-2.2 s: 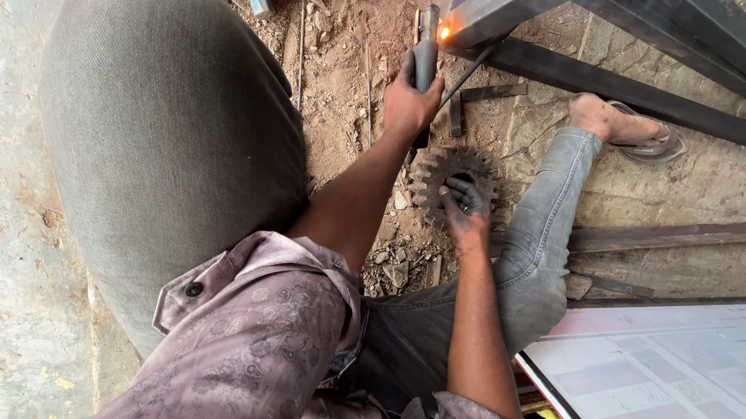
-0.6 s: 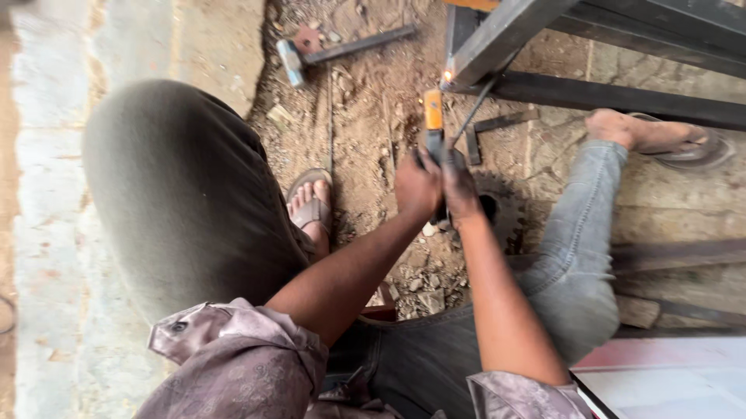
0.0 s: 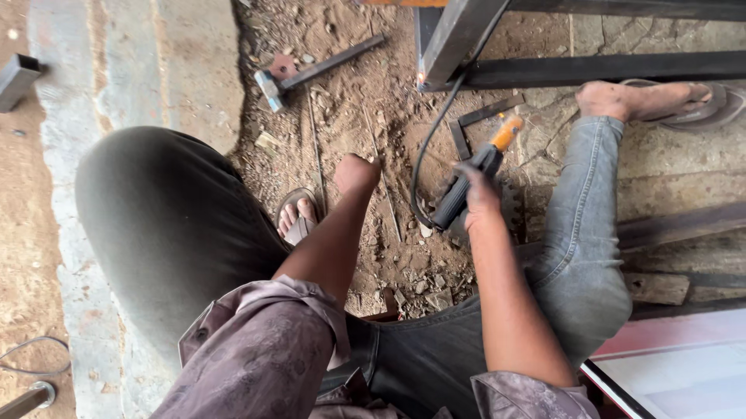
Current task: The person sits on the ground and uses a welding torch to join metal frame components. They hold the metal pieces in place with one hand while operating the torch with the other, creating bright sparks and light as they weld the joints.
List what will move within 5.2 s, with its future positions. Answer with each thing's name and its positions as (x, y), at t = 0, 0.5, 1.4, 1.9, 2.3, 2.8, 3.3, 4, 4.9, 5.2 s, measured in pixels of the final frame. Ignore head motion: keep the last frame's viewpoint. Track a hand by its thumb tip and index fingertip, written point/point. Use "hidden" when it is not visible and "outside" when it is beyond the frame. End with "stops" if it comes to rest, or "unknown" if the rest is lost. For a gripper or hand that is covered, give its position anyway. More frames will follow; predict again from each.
black and orange electrode holder: (479, 170) (455, 153) (488, 154) (476, 166) (468, 164) (467, 229) (422, 269) (432, 279) (420, 255) (409, 258)
thin welding rod: (381, 175) (370, 165) (359, 112) (315, 81) (304, 61) (380, 69) (359, 108) (464, 199) (477, 185) (467, 185)
left hand: (382, 158)/(368, 175) (379, 172)/(376, 183) (375, 110)/(350, 114) (341, 93)/(332, 83) (347, 80)/(342, 74) (361, 65)/(350, 33) (364, 117)/(354, 91) (354, 152)/(346, 114) (442, 259)/(397, 250) (413, 251)/(392, 243)
right hand: (456, 162)/(460, 166) (440, 172)/(456, 173) (482, 183)/(458, 163) (462, 191)/(454, 174) (455, 183)/(450, 173) (477, 246)/(448, 234) (425, 272)/(406, 271) (433, 250)/(417, 261) (383, 239)/(401, 241) (375, 251)/(391, 244)

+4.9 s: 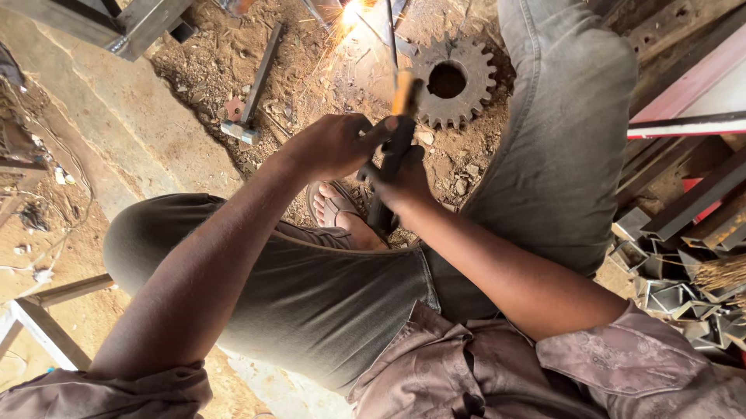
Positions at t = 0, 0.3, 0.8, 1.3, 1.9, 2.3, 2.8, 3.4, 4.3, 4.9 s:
black and orange electrode holder: (396, 145) (396, 157) (396, 159) stops
thin welding rod: (375, 37) (375, 49) (385, 40) (383, 35) (381, 51) stops
left hand: (392, 126)/(369, 156) (385, 147)/(373, 157) (386, 154)/(372, 149) stops
right hand: (359, 160)/(387, 151) (357, 173)/(376, 160) (365, 166)/(389, 165) (365, 168)/(390, 165) (361, 176)/(369, 160) (361, 168)/(384, 163) (362, 168)/(379, 160) (361, 170)/(384, 169) stops

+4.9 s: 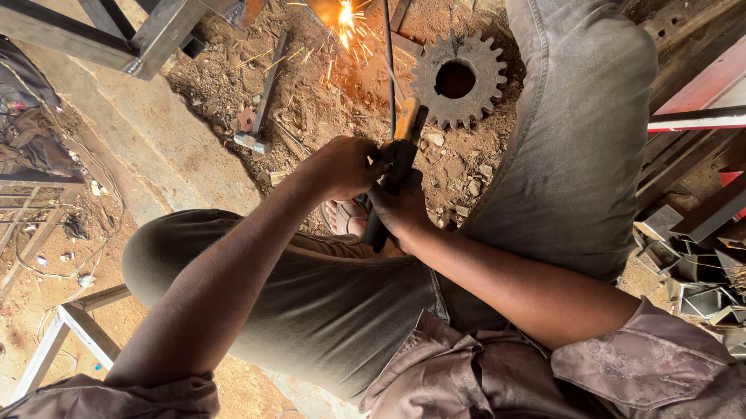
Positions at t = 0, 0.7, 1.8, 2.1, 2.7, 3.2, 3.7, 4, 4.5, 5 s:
right hand: (364, 182)/(386, 175) (364, 180)/(387, 176) (363, 180)/(386, 175) (363, 179)/(388, 171) (363, 185)/(383, 177) (368, 181)/(371, 172) (363, 182)/(386, 176) stops

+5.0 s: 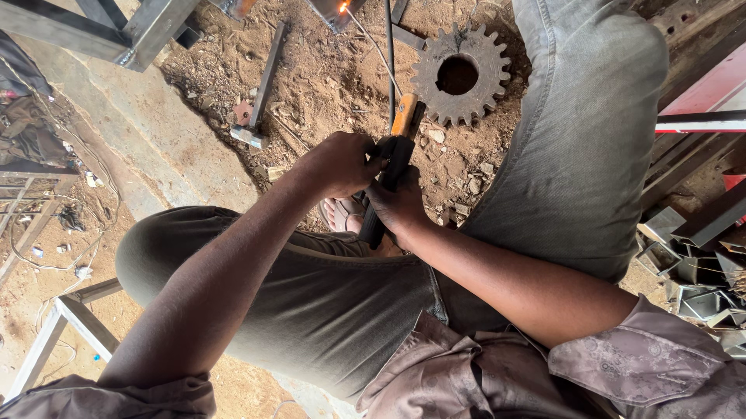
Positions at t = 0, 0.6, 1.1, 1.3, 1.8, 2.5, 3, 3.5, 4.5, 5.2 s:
right hand: (363, 178)/(386, 174) (364, 177)/(384, 169) (359, 179)/(384, 171) (361, 175)/(384, 171) (361, 178)/(382, 172) (363, 175)/(383, 170) (360, 178)/(382, 171) (362, 180)/(383, 171) (360, 180)/(380, 172) (359, 179)/(361, 176)

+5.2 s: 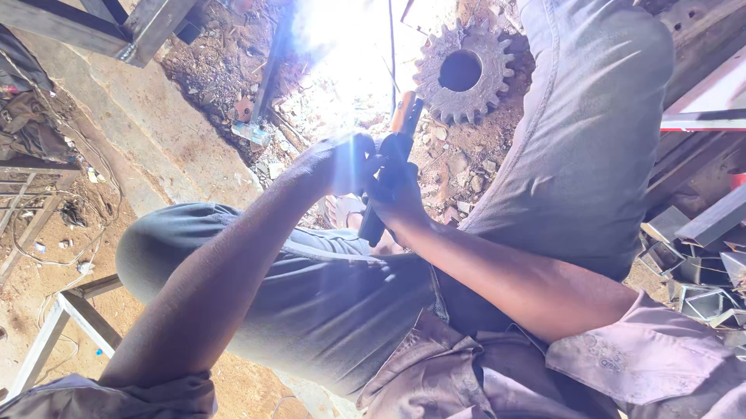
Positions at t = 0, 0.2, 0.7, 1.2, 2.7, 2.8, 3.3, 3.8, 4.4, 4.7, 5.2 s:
right hand: (359, 175)/(361, 173) (357, 170)/(364, 159) (359, 181)/(378, 167) stops

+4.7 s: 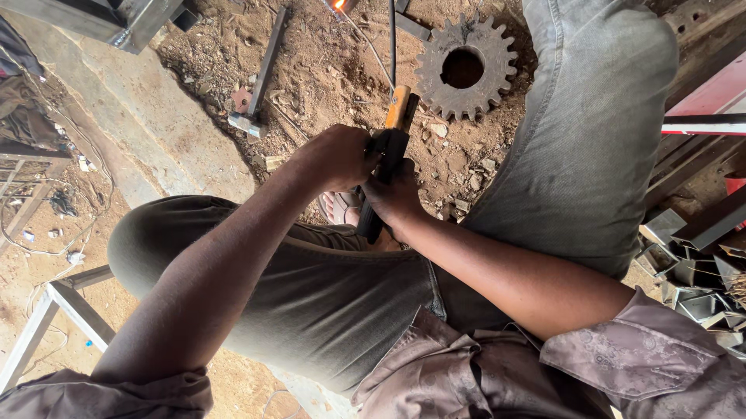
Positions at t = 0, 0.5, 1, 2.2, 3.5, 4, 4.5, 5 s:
black and orange electrode holder: (388, 161) (386, 161) (393, 154) (391, 157) (389, 160) (386, 161) (386, 161) (400, 150)
thin welding rod: (372, 45) (370, 48) (384, 34) (380, 37) (373, 43) (369, 47) (367, 50) (393, 41)
left hand: (378, 160)/(363, 160) (376, 160)/(363, 161) (380, 156)/(370, 153) (383, 152)/(367, 154) (383, 154)/(364, 153) (379, 158)/(361, 156) (374, 157)/(364, 160) (277, 81)/(268, 81)
right hand: (357, 171)/(376, 165) (356, 171)/(378, 165) (361, 165)/(381, 158) (361, 166)/(381, 160) (360, 169)/(375, 160) (355, 171)/(376, 164) (355, 169)/(371, 160) (365, 151)/(379, 155)

